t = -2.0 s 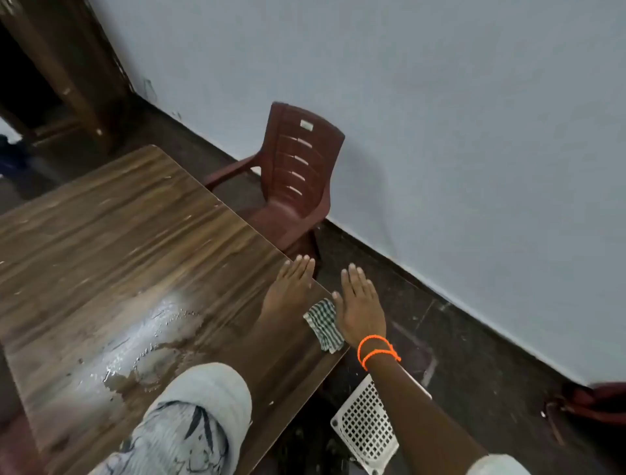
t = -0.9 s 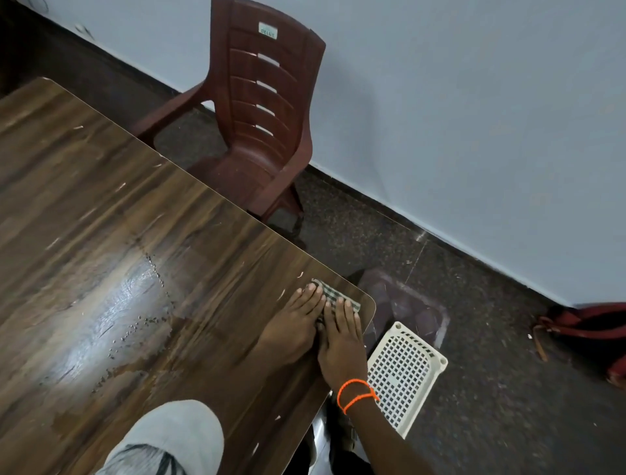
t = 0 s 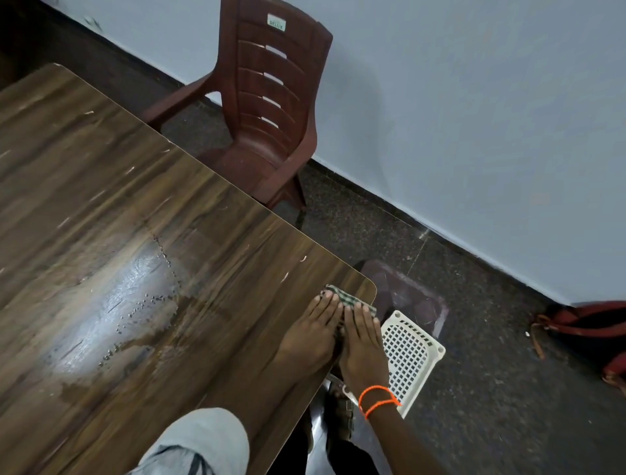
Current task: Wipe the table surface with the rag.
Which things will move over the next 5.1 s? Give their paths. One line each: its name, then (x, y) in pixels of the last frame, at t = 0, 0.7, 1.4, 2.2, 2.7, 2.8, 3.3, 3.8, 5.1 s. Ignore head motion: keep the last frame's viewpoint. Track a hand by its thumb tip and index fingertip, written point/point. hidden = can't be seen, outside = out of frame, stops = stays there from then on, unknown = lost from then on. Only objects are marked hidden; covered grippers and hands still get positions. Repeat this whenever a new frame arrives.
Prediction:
green and white checkered rag: (348, 308) (335, 326) (321, 335) (308, 343) (304, 380) (303, 362) (276, 416) (240, 413) (191, 474)
left hand: (332, 334)/(338, 307) (321, 351)/(325, 322) (310, 363)/(308, 328) (299, 368)/(292, 335) (301, 418)/(292, 380) (297, 388)/(289, 355) (270, 451)/(267, 404) (237, 441)/(234, 395) outside/(184, 459)
right hand: (347, 334)/(352, 308) (333, 352)/(340, 326) (325, 360)/(331, 333) (310, 357)/(309, 331) (312, 404)/(310, 374) (307, 381)/(309, 353) (280, 448)/(276, 413) (244, 436)/(243, 401) outside/(201, 457)

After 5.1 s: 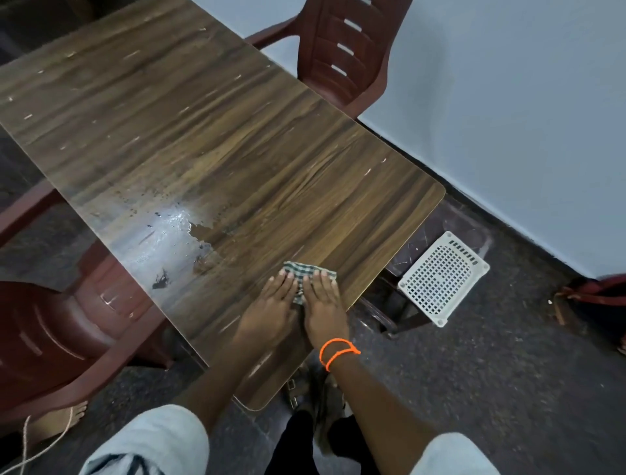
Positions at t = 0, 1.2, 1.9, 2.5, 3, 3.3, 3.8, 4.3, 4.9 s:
green and white checkered rag: (307, 280) (306, 312) (291, 349) (264, 381) (207, 338) (231, 341) (195, 325) (212, 289) (253, 272)
left hand: (295, 309)/(294, 280) (299, 341)/(294, 309) (267, 386)/(273, 353) (237, 436)/(246, 404) (178, 372)/(192, 345) (209, 373)/(220, 345) (177, 366)/(180, 348) (195, 313)/(203, 286) (237, 294)/(240, 266)
right hand: (308, 303)/(306, 280) (313, 334)/(309, 309) (294, 381)/(292, 349) (265, 420)/(266, 384) (204, 372)/(204, 343) (237, 369)/(236, 342) (193, 359)/(192, 332) (214, 310)/(212, 291) (257, 291)/(254, 272)

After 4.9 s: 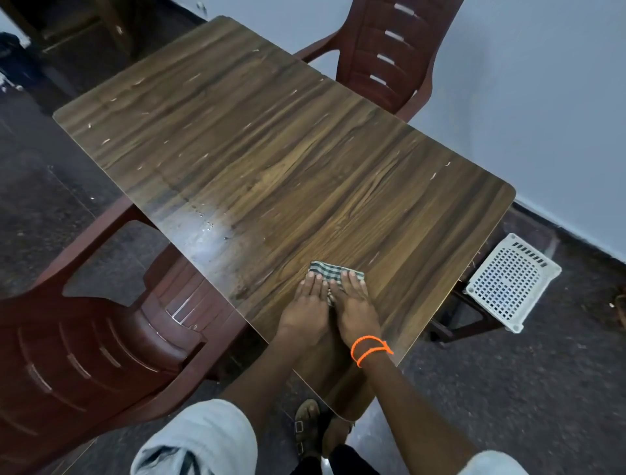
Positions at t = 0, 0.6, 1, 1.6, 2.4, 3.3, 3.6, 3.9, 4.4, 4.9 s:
green and white checkered rag: (335, 280) (357, 273) (340, 273) (347, 247) (372, 238) (408, 214) (409, 189) (403, 202) (420, 173) (445, 171)
left hand: (322, 303)/(321, 275) (347, 295)/(348, 266) (327, 291)/(334, 264) (333, 260)/(336, 237) (363, 257)/(364, 238) (405, 226)/(402, 216) (399, 199)/(400, 189) (394, 216)/(393, 204) (413, 186)/(409, 172) (435, 176)/(432, 177)
right hand: (339, 299)/(334, 280) (363, 290)/(358, 274) (346, 304)/(338, 278) (351, 274)/(346, 250) (383, 263)/(373, 242) (423, 235)/(409, 218) (420, 207)/(407, 187) (416, 225)/(402, 203) (432, 191)/(419, 173) (463, 192)/(448, 170)

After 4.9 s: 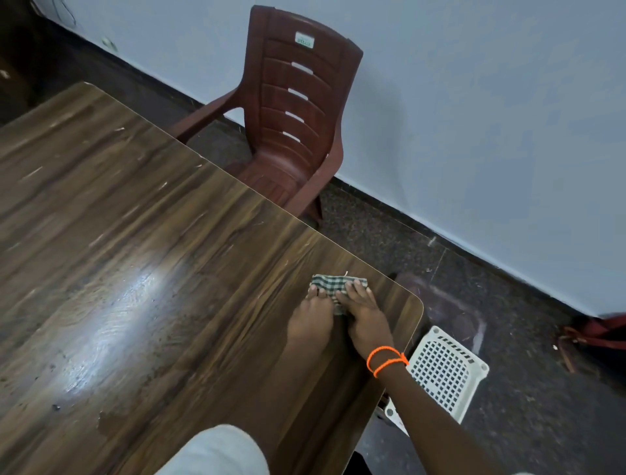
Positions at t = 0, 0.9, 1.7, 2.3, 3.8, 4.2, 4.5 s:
green and white checkered rag: (337, 292) (347, 255) (316, 238) (303, 255) (239, 303) (248, 331) (213, 329)
left hand: (324, 303)/(325, 296) (334, 265)/(335, 264) (301, 247)/(301, 250) (293, 270)/(295, 273) (229, 316)/(230, 304) (238, 347)/(240, 329) (201, 348)/(207, 330)
right hand: (359, 318)/(340, 290) (362, 280)/(347, 258) (329, 261)/(315, 240) (320, 274)/(304, 254) (256, 326)/(240, 305) (271, 359)/(253, 336) (230, 351)/(216, 331)

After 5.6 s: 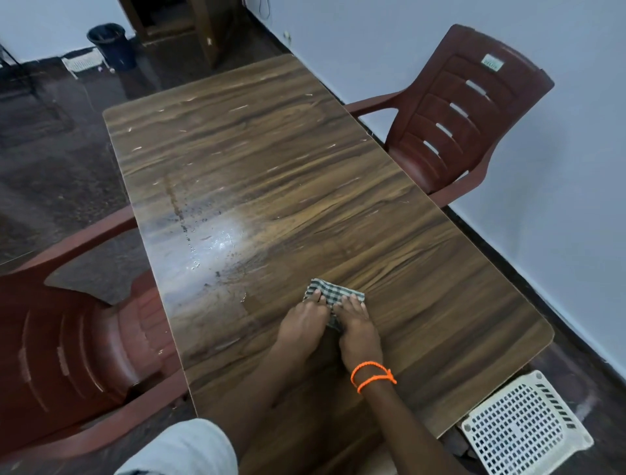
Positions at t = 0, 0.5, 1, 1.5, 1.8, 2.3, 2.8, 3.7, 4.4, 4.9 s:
green and white checkered rag: (334, 301) (299, 327) (281, 304) (285, 325) (249, 321) (252, 339) (210, 374) (213, 323) (211, 309) (213, 291)
left hand: (323, 309)/(324, 294) (285, 347)/(294, 331) (266, 314)/(276, 300) (265, 331)/(276, 321) (232, 331)/(246, 318) (233, 342)/(246, 329) (189, 386)/(209, 372) (189, 333)/(208, 324) (192, 317)/(207, 312) (193, 302)/(214, 295)
right hand: (349, 330)/(336, 306) (312, 351)/(300, 332) (285, 327)/(281, 308) (286, 364)/(288, 333) (245, 357)/(247, 330) (255, 370)/(253, 345) (216, 410)/(213, 386) (219, 349)/(219, 332) (219, 336)/(216, 317) (217, 319)/(213, 298)

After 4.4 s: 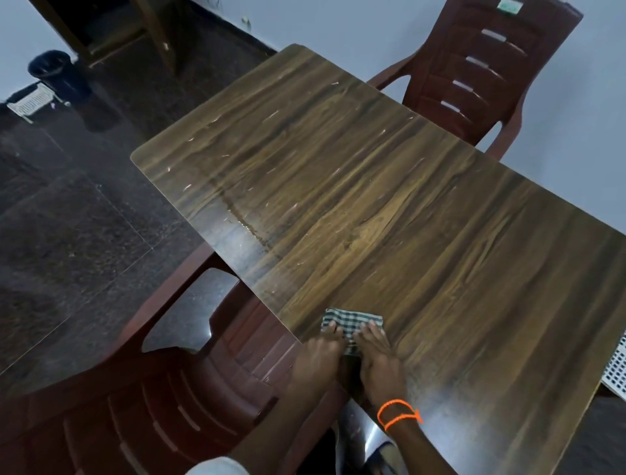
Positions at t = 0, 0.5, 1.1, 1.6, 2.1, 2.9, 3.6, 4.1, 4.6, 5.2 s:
green and white checkered rag: (351, 329) (344, 311) (356, 277) (397, 259) (405, 270) (434, 252) (450, 234) (432, 217) (464, 192) (492, 183)
left hand: (343, 343)/(348, 333) (333, 328)/(344, 314) (345, 290)/(351, 284) (386, 271)/(396, 259) (392, 296)/(399, 288) (425, 264)/(432, 260) (437, 241)/(448, 236) (422, 223)/(431, 216) (453, 193)/(453, 195) (481, 185)/(482, 188)
right hand: (369, 352)/(356, 335) (360, 337)/(347, 318) (372, 304)/(359, 282) (411, 284)/(402, 265) (421, 294)/(411, 276) (445, 276)/(437, 260) (460, 259)/(451, 242) (442, 238)/(433, 224) (473, 208)/(465, 198) (501, 201)/(494, 189)

